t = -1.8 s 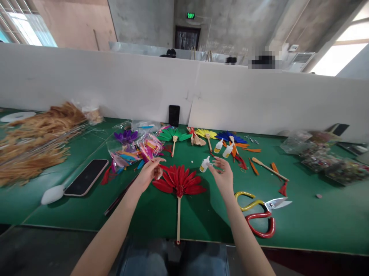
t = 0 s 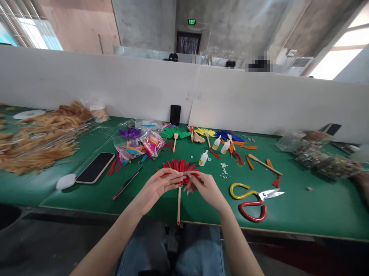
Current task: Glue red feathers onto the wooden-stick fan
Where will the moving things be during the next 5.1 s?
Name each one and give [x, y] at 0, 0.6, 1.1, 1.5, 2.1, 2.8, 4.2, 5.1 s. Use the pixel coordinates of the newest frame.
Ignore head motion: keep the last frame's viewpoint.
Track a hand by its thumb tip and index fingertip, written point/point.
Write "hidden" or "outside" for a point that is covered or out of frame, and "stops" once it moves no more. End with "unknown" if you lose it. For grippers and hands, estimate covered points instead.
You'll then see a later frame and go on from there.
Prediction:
single red feather: [186, 179] [183, 190] [160, 187] [143, 184] [174, 208] [171, 166] [171, 171] [174, 171]
small white glue bottle with yellow label: [204, 159] [204, 159] [205, 158] [210, 153] [187, 195] [188, 163] [183, 167] [184, 167]
left hand: [172, 178]/[176, 174] [182, 201]/[183, 194] [167, 192]/[170, 190] [154, 185]/[156, 182] [181, 200]/[191, 189] [185, 174]/[186, 171] [182, 177]/[178, 177] [183, 176]/[178, 177]
right hand: [189, 174]/[183, 176] [177, 192]/[173, 199] [200, 162]/[210, 152] [204, 156]/[205, 155] [182, 204]/[186, 176] [184, 167]/[184, 164] [179, 171]/[179, 168] [180, 172]/[181, 169]

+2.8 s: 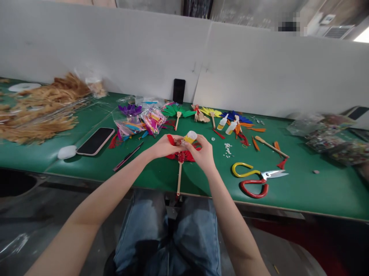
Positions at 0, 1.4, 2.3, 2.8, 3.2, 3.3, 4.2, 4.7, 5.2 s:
single red feather: [171, 140] [171, 146] [174, 146] [173, 142] [176, 140] [178, 141] [181, 144] stops
small white glue bottle with yellow label: [190, 138] [183, 142] [185, 142] [189, 140] [189, 142] stops
left hand: [186, 149]/[186, 147] [183, 152]/[178, 152] [183, 151]/[178, 152] [185, 152]/[184, 146] [193, 150]/[191, 140] [194, 151]/[191, 146] [195, 146]/[186, 149] [193, 146]/[185, 149] [190, 145]/[183, 149]
right hand: [184, 142]/[185, 139] [179, 146]/[180, 144] [180, 146]/[181, 144] [184, 145]/[184, 141] [186, 149]/[185, 143] [188, 150]/[185, 142] [188, 149]/[188, 146] stops

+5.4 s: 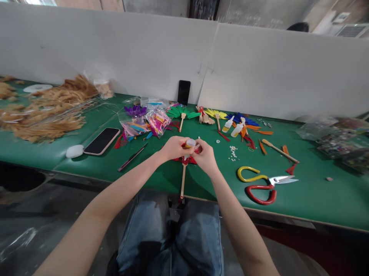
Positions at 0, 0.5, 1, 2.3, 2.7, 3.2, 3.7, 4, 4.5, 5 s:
single red feather: [184, 144] [184, 143] [184, 143] [184, 144] [182, 143] [183, 146] [182, 145] [180, 146] [156, 125] [149, 139]
small white glue bottle with yellow label: [190, 143] [190, 141] [190, 142] [190, 143] [187, 142] [189, 145] [187, 144] [186, 144] [233, 131] [228, 137]
left hand: [194, 148]/[187, 151] [195, 145]/[187, 148] [195, 146]/[188, 148] [195, 147]/[189, 151] [193, 146]/[187, 150] [194, 149]/[188, 153] [194, 148]/[188, 151] [192, 148]/[187, 152] [173, 123]/[173, 114] [162, 140]/[160, 130]
right hand: [192, 151]/[192, 149] [192, 148]/[195, 148] [192, 149]/[195, 148] [192, 150]/[193, 149] [190, 149]/[190, 147] [192, 153]/[192, 150] [191, 151]/[190, 148] [189, 151]/[189, 149] [237, 128]/[234, 128] [232, 136]/[231, 136]

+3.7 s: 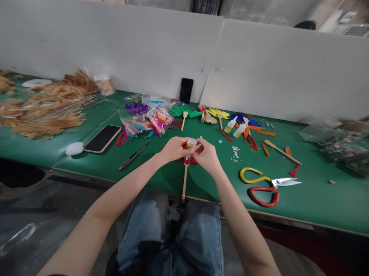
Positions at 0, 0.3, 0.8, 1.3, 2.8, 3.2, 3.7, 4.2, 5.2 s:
single red feather: [184, 145] [182, 146] [158, 124] [152, 138] [168, 136] [172, 144] [174, 145] [172, 144] [171, 145]
small white glue bottle with yellow label: [191, 143] [189, 143] [239, 132] [231, 137] [218, 139] stops
left hand: [197, 148]/[190, 151] [195, 148]/[189, 151] [176, 122]/[176, 112] [164, 139]/[162, 129] [176, 138]/[174, 135] [180, 144]/[173, 144] [180, 145]/[174, 144] [177, 145]/[171, 142] [169, 140]/[167, 143]
right hand: [194, 151]/[193, 148] [192, 151]/[191, 148] [243, 129]/[240, 128] [236, 136]/[234, 136] [210, 144]/[215, 141] [213, 151]/[221, 141] [198, 170]/[193, 156] [189, 172]/[184, 160] [189, 171]/[186, 157]

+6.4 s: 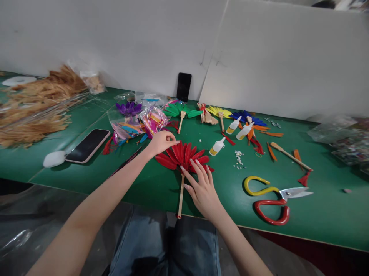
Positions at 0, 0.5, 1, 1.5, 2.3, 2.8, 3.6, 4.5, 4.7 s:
single red feather: [174, 148] [168, 151] [167, 153] [167, 153] [163, 153] [166, 150] [166, 151] [171, 147] [174, 146]
left hand: [180, 142]/[174, 145] [169, 147]/[163, 150] [168, 149]/[161, 152] [168, 150]/[161, 153] [163, 147]/[159, 152] [172, 146]/[165, 153] [172, 148]/[166, 155] [179, 146]/[172, 151] [181, 146]/[174, 151]

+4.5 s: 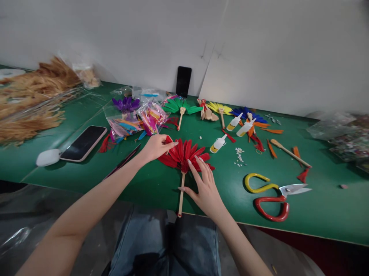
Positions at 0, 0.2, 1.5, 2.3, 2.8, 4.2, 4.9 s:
single red feather: [171, 145] [174, 143] [180, 142] stops
left hand: [179, 144]/[172, 149] [181, 144]/[174, 148] [189, 141]/[180, 144] [191, 144]/[180, 146] [189, 142]/[180, 144] [191, 145]/[179, 146] [194, 142]/[181, 144]

